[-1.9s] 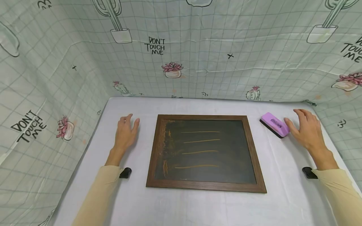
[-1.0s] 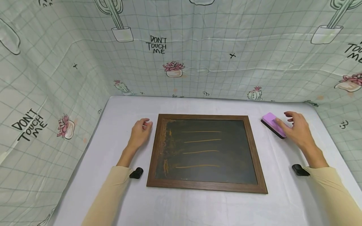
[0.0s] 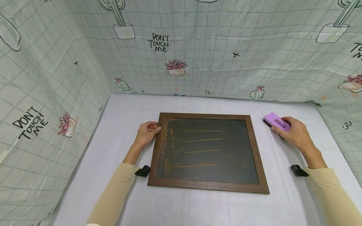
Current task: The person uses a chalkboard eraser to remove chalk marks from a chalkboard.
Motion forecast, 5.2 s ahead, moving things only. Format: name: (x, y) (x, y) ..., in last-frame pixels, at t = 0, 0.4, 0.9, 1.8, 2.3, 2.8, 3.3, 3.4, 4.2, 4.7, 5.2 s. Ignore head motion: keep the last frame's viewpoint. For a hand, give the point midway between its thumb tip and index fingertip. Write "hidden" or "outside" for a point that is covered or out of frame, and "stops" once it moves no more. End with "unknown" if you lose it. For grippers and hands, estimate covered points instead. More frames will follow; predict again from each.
purple chalkboard eraser: (278, 123) (275, 120) (269, 119) (257, 121) (249, 125) (240, 130) (238, 130) (237, 130) (232, 130) (227, 129) (221, 129)
right hand: (276, 123) (274, 121) (268, 120) (255, 123) (247, 126) (239, 130) (236, 131) (235, 131) (230, 131) (225, 130) (219, 130)

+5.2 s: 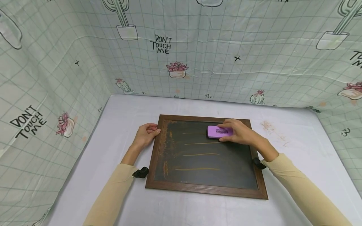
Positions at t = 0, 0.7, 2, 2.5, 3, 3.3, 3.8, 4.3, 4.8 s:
purple chalkboard eraser: (221, 132) (212, 131) (190, 132) (195, 131) (204, 131) (210, 131) (220, 131) (230, 132) (235, 134)
right hand: (219, 133) (210, 132) (189, 133) (194, 133) (203, 133) (208, 132) (219, 133) (228, 133) (233, 135)

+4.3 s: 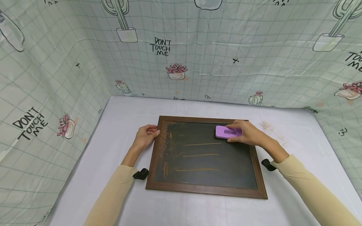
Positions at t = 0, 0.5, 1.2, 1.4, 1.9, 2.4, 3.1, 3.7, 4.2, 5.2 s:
purple chalkboard eraser: (229, 132) (234, 135) (236, 141) (234, 141) (228, 142) (223, 141) (212, 141) (202, 141) (195, 143) (198, 143)
right hand: (227, 134) (232, 136) (234, 142) (232, 143) (226, 142) (221, 142) (211, 142) (201, 143) (194, 143) (197, 143)

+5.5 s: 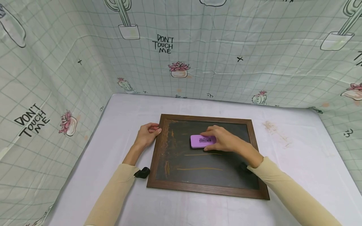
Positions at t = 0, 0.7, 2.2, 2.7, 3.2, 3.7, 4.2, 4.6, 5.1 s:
purple chalkboard eraser: (204, 141) (213, 141) (233, 144) (238, 151) (238, 155) (235, 155) (232, 154) (227, 153) (221, 151)
right hand: (203, 142) (212, 142) (231, 145) (236, 152) (236, 156) (233, 155) (230, 155) (225, 153) (219, 152)

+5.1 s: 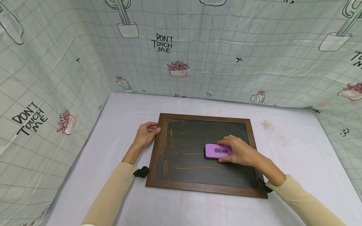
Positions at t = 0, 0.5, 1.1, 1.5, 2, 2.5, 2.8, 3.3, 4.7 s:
purple chalkboard eraser: (219, 151) (211, 151) (203, 151) (196, 151) (190, 152) (194, 152) (198, 151) (207, 151) (228, 154)
right hand: (218, 152) (210, 151) (202, 151) (196, 152) (190, 153) (195, 152) (198, 152) (206, 152) (226, 155)

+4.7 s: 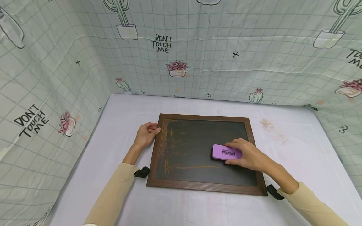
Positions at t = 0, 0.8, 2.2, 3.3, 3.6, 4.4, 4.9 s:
purple chalkboard eraser: (227, 153) (239, 166) (227, 166) (211, 164) (207, 164) (194, 164) (186, 165)
right hand: (225, 154) (237, 166) (225, 167) (210, 164) (206, 164) (194, 165) (186, 166)

